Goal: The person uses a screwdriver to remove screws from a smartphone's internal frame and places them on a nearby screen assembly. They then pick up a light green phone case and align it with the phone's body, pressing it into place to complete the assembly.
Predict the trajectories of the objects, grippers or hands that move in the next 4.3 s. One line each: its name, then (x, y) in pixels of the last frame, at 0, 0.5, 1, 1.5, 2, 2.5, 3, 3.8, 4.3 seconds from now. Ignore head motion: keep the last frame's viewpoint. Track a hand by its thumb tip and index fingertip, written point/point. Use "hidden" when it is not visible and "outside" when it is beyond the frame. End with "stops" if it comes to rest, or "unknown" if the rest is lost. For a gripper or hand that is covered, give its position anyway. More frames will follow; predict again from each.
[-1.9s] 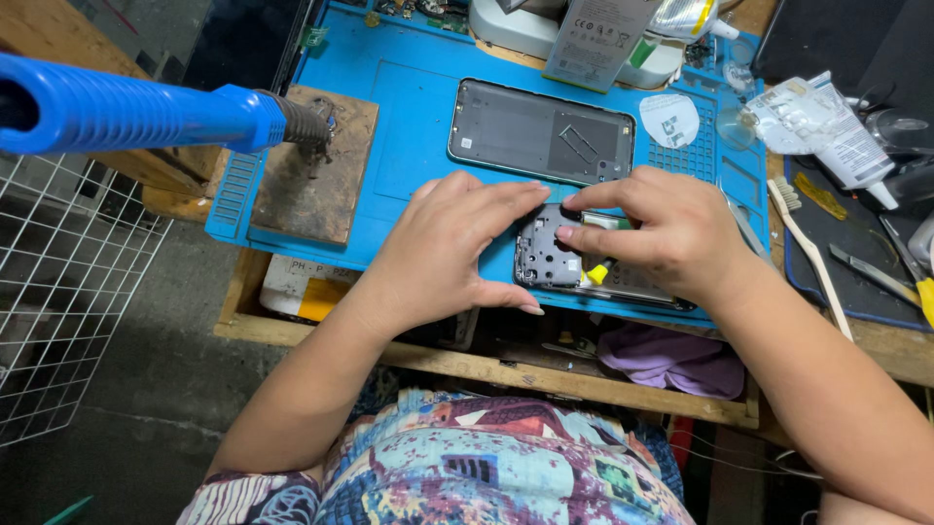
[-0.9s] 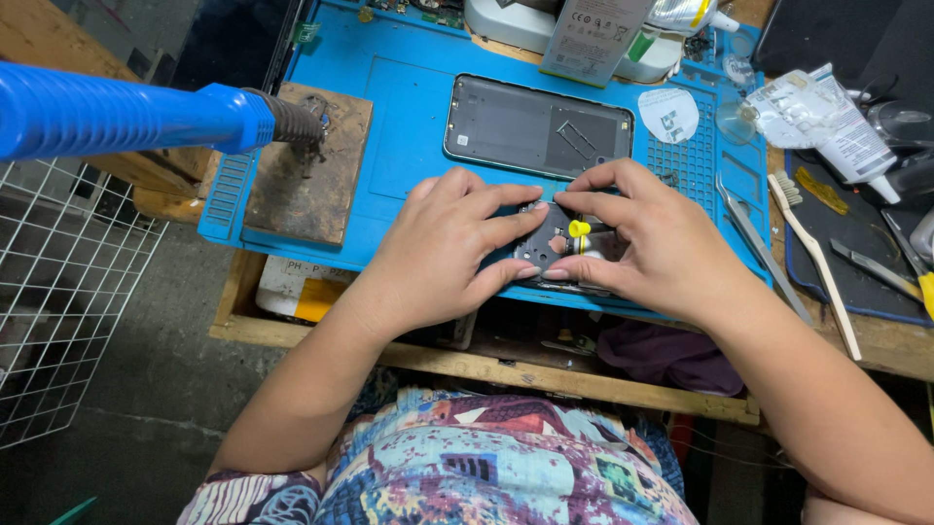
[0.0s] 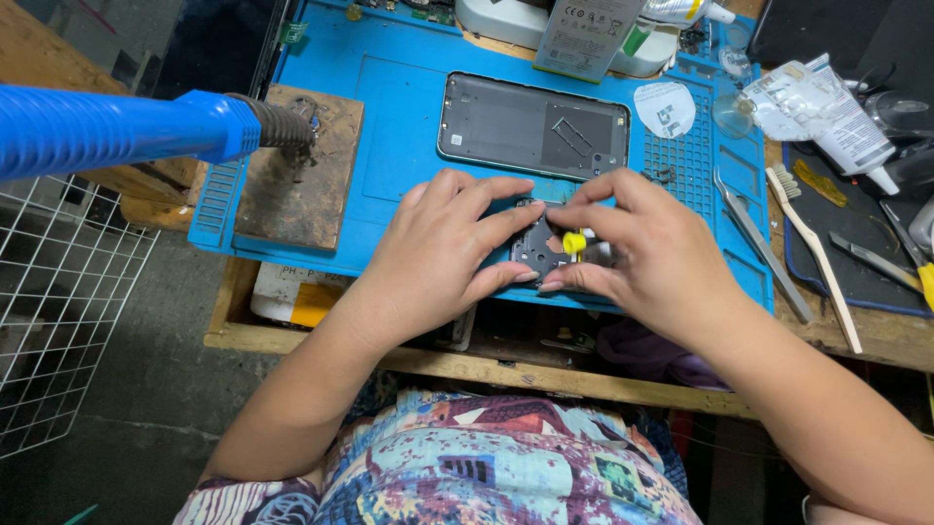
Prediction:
black screwdriver with yellow cap: (575, 246) (585, 302) (595, 296) (583, 268) (583, 307) (784, 150) (665, 111) (675, 173) (665, 173)
left hand: (527, 280)/(537, 205) (529, 274)/(533, 226) (528, 273)/(534, 226) (529, 275)/(534, 231) (527, 273)/(529, 231) (526, 273)/(532, 229) (524, 273)/(530, 229) (526, 277)/(549, 233) (532, 283)/(560, 221)
right hand: (556, 282)/(552, 214) (565, 286)/(547, 233) (560, 290)/(549, 225) (562, 287)/(537, 203) (560, 292)/(563, 225) (720, 143)/(702, 134) (630, 127)/(649, 108) (648, 172)/(671, 165) (652, 164)/(667, 163)

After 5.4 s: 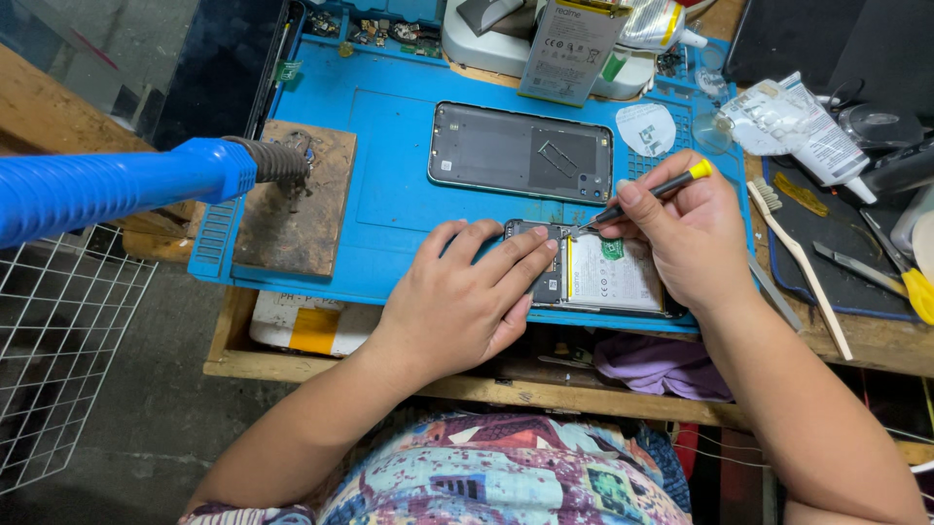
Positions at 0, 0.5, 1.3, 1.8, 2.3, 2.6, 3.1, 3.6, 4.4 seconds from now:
black screwdriver with yellow cap: (642, 198) (624, 208) (602, 210) (597, 217) (593, 216) (590, 214) (736, 98) (674, 119) (681, 121)
right hand: (629, 188)/(644, 189) (588, 225)/(637, 141) (594, 235)/(586, 179) (598, 234)/(578, 170) (584, 237)/(569, 164) (572, 234)/(596, 160) (678, 124)/(805, 29) (636, 145)/(708, 67) (655, 143)/(727, 61)

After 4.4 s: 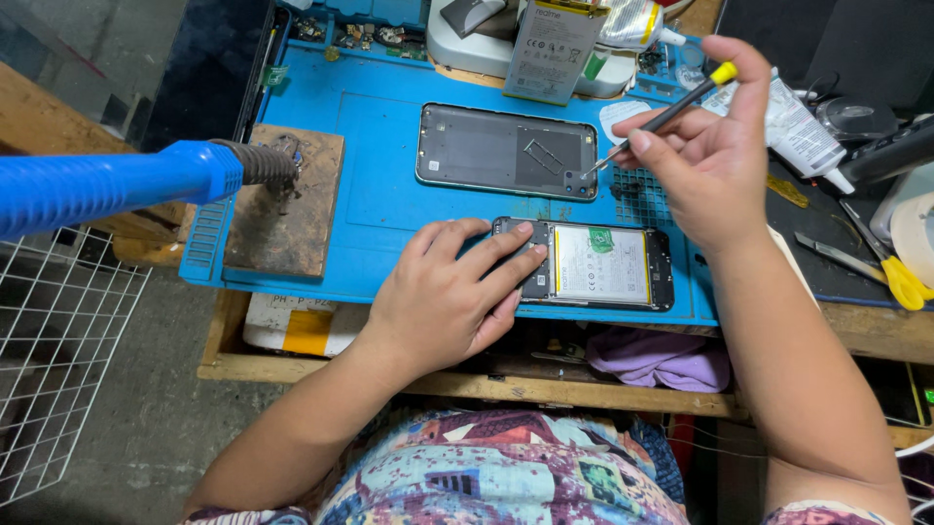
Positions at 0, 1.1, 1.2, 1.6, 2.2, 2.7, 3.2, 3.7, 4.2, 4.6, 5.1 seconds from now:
black screwdriver with yellow cap: (665, 117) (655, 224) (653, 223) (653, 225) (641, 247) (651, 243) (621, 246) (596, 240) (600, 235) (594, 244) (605, 232)
left hand: (514, 299)/(538, 250) (540, 256)/(531, 244) (540, 256)/(531, 243) (537, 255)/(530, 247) (537, 255)/(527, 252) (534, 284)/(526, 270) (533, 305)/(526, 287) (533, 306)/(524, 291) stops
right hand: (641, 139)/(707, 58) (609, 238)/(705, 196) (610, 239)/(705, 195) (608, 242)/(703, 197) (596, 259)/(698, 221) (619, 260)/(734, 191) (592, 262)/(680, 197) (570, 258)/(614, 192) (575, 260)/(628, 192) (569, 259)/(605, 219) (573, 249)/(619, 193)

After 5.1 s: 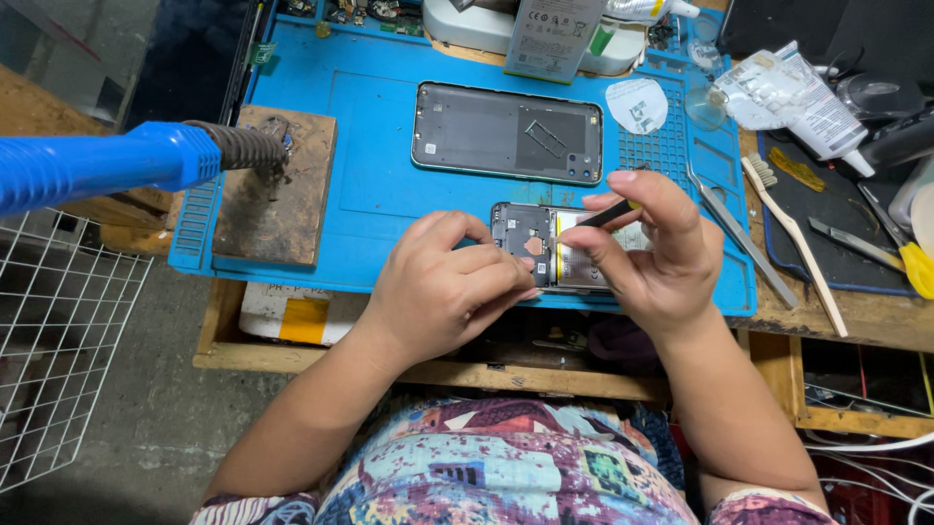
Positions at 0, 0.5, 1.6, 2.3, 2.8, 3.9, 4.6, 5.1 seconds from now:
black screwdriver with yellow cap: (603, 217) (588, 223) (628, 258) (619, 263) (634, 254) (560, 282) (563, 274) (555, 281)
left hand: (531, 297)/(517, 283) (530, 295)/(517, 283) (522, 268)/(508, 256) (524, 271)/(511, 256) (530, 311)/(523, 259) (525, 305)/(518, 262) stops
right hand: (570, 235)/(617, 176) (550, 245)/(599, 186) (594, 271)/(689, 240) (585, 276)/(682, 245) (605, 270)/(725, 203) (566, 291)/(567, 272) (539, 290)/(578, 242) (524, 293)/(555, 264)

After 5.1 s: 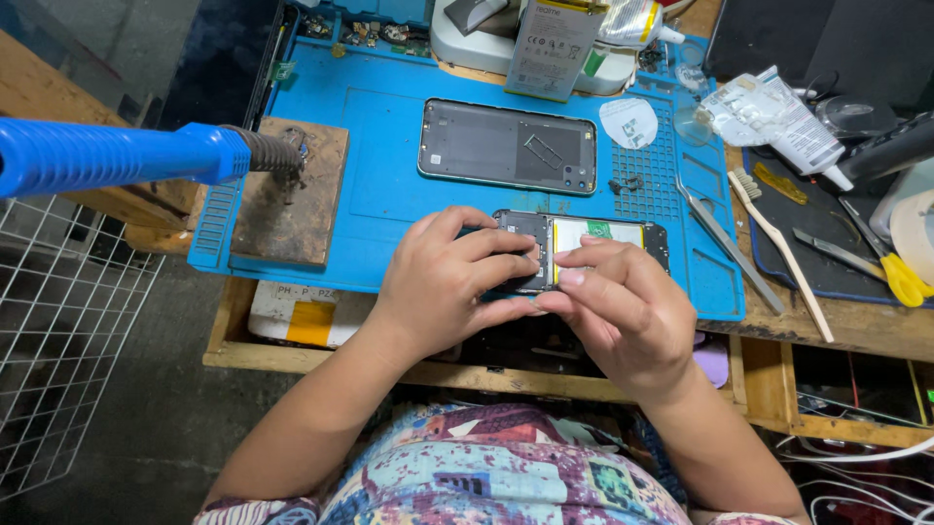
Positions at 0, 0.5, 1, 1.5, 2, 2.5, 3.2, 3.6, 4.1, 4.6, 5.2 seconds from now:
black screwdriver with yellow cap: (563, 284) (564, 285) (552, 293) (631, 236) (629, 81) (605, 99) (613, 97) (613, 97) (724, 136) (636, 272) (621, 280)
left hand: (534, 306)/(527, 266) (536, 305)/(527, 268) (533, 310)/(527, 270) (536, 312)/(527, 268) (539, 314)/(530, 270) (539, 315)/(531, 270) (537, 315)/(529, 270) (536, 315)/(529, 271) (534, 313)/(525, 256) (510, 317)/(502, 283) (514, 313)/(508, 289)
right hand: (533, 297)/(565, 267) (526, 298)/(572, 271) (569, 303)/(569, 284) (616, 250)/(642, 213) (597, 102)/(658, 27) (580, 119)/(628, 48) (586, 118)/(635, 46) (586, 118)/(637, 45) (674, 163)/(778, 99) (600, 289)/(673, 244) (599, 291)/(662, 266)

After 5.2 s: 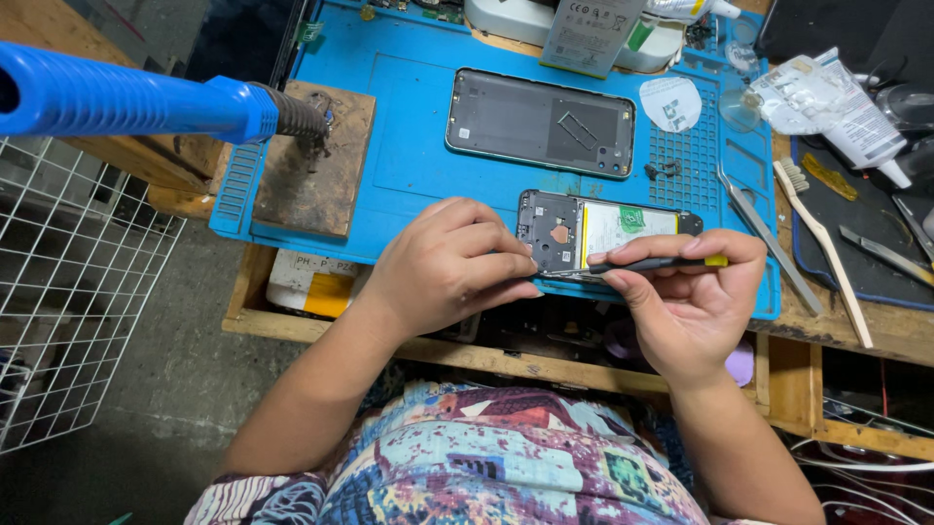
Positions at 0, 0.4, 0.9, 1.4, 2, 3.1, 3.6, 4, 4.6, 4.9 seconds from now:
black screwdriver with yellow cap: (645, 264) (643, 264) (645, 262) (647, 258) (648, 254) (588, 261) (587, 261) (589, 262) (589, 259) (583, 270)
right hand: (621, 275)/(690, 251) (616, 273)/(686, 249) (616, 272)/(684, 242) (615, 266)/(684, 239) (610, 263)/(681, 231) (554, 286)/(585, 216) (561, 272)/(581, 226) (588, 272)/(593, 244) (570, 267)/(589, 228) (588, 287)/(585, 244)

